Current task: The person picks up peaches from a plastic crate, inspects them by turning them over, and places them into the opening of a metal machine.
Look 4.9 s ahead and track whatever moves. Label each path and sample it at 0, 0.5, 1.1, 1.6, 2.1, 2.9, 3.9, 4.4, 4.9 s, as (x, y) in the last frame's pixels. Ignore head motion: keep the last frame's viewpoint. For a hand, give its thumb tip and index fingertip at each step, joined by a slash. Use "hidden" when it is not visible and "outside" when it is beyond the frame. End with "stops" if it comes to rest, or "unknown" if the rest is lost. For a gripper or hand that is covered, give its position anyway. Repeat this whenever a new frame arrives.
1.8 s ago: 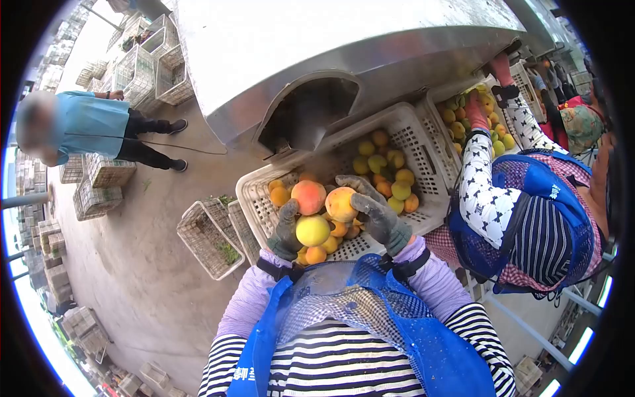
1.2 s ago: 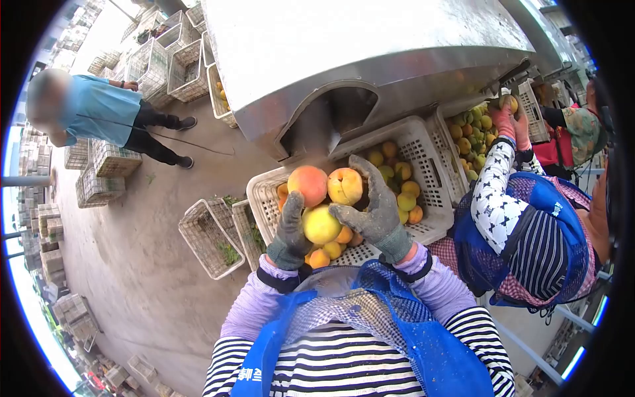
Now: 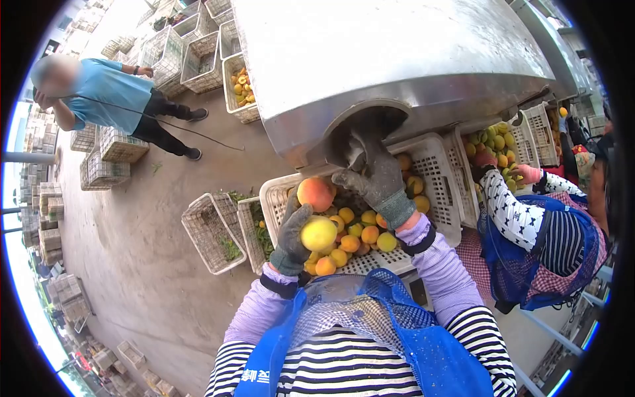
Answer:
red-blushed peach: (316, 195) (344, 205) (343, 155) hidden hidden hidden hidden hidden hidden
yellow peach: (319, 234) (328, 240) (327, 224) (321, 203) (345, 195) (335, 130) hidden hidden hidden
orange peach: hidden hidden hidden hidden hidden hidden (348, 192) (360, 209) (359, 195)
left hand: (312, 207)/(317, 183) (328, 210)/(330, 182) (315, 195)/(324, 183) (319, 196)/(314, 174) (322, 192)/(341, 182) (294, 203)/(299, 195) (325, 196)/(312, 197) (332, 197)/(337, 193) (326, 208)/(330, 193)
right hand: (334, 179)/(352, 132) (344, 234)/(346, 171) (338, 166)/(352, 140) (326, 198)/(342, 145) (339, 220)/(354, 176) (322, 148)/(337, 116) (351, 195)/(348, 183) (359, 222)/(355, 185) (341, 214)/(364, 174)

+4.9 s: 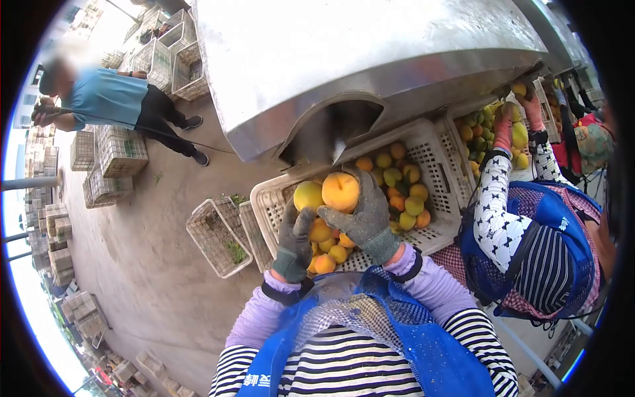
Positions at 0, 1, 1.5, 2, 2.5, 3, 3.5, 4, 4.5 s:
yellow-green peach: (309, 197) (279, 230) (295, 226) (282, 186) (296, 197) (319, 198) (321, 145) hidden hidden
orange-red peach: (319, 229) (297, 255) (302, 256) (298, 218) (303, 231) (315, 237) (308, 214) (310, 193) (323, 155)
yellow-orange peach: hidden (311, 211) (329, 214) (332, 154) hidden hidden hidden hidden hidden
left hand: (308, 208)/(313, 191) (255, 243)/(296, 210) (275, 238)/(304, 215) (262, 202)/(297, 184) (297, 215)/(290, 185) (310, 216)/(303, 185) (293, 189)/(297, 174) (302, 193)/(290, 167) (287, 192)/(296, 177)
right hand: (323, 212)/(344, 170) (308, 250)/(307, 188) (336, 215)/(329, 197) (324, 171)/(340, 138) (307, 141)/(328, 117) (323, 223)/(316, 172) (315, 157)/(333, 140) (307, 215)/(317, 161) (319, 167)/(335, 137)

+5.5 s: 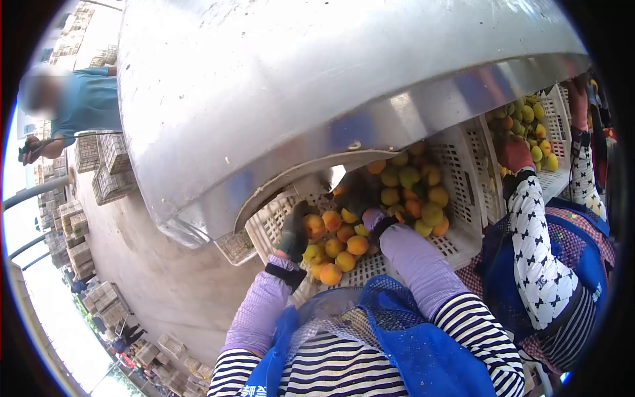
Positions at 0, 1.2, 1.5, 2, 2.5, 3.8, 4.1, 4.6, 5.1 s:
orange creased peach: (313, 226) (289, 252) (309, 248) (300, 210) hidden hidden hidden hidden hidden
orange-red peach: hidden hidden hidden hidden hidden (312, 184) (303, 154) hidden hidden
golden peach: hidden hidden hidden hidden hidden (296, 251) (298, 251) (309, 244) (302, 162)
left hand: (310, 209)/(316, 205) (301, 255)/(276, 222) (288, 244)/(302, 220) (271, 242)/(298, 222) (332, 216)/(324, 202) (290, 241)/(292, 218) (297, 246)/(296, 221) (286, 241)/(306, 214) (271, 222)/(282, 209)
right hand: (337, 201)/(340, 178) (271, 206)/(297, 143) (307, 272)/(313, 223) (296, 228)/(310, 185) (332, 203)/(336, 188) (307, 194)/(327, 159) (276, 169)/(304, 128) (310, 266)/(308, 217) (286, 176)/(300, 142)

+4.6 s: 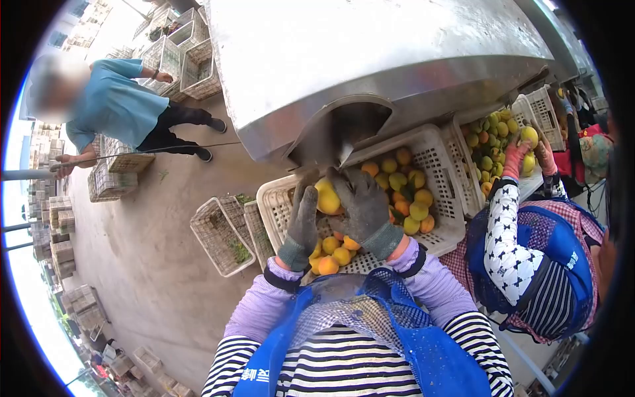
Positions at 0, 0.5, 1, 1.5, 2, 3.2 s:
golden peach: (328, 197) (324, 140) hidden hidden hidden hidden
blemished orange peach: hidden hidden hidden (361, 180) (357, 219) (336, 181)
yellow creased peach: hidden hidden hidden (330, 199) (328, 215) (299, 185)
yellow peach: hidden hidden hidden (338, 219) (329, 247) (314, 223)
left hand: (313, 190)/(326, 176) (288, 197)/(295, 191) (320, 217)/(301, 210) (334, 205)/(333, 196) (326, 220)/(334, 204) (301, 198)/(310, 181)
right hand: (326, 220)/(331, 172) (312, 149)/(324, 126) (379, 180)/(382, 172) (361, 186)/(364, 170) (357, 238)/(365, 200) (319, 205)/(348, 149)

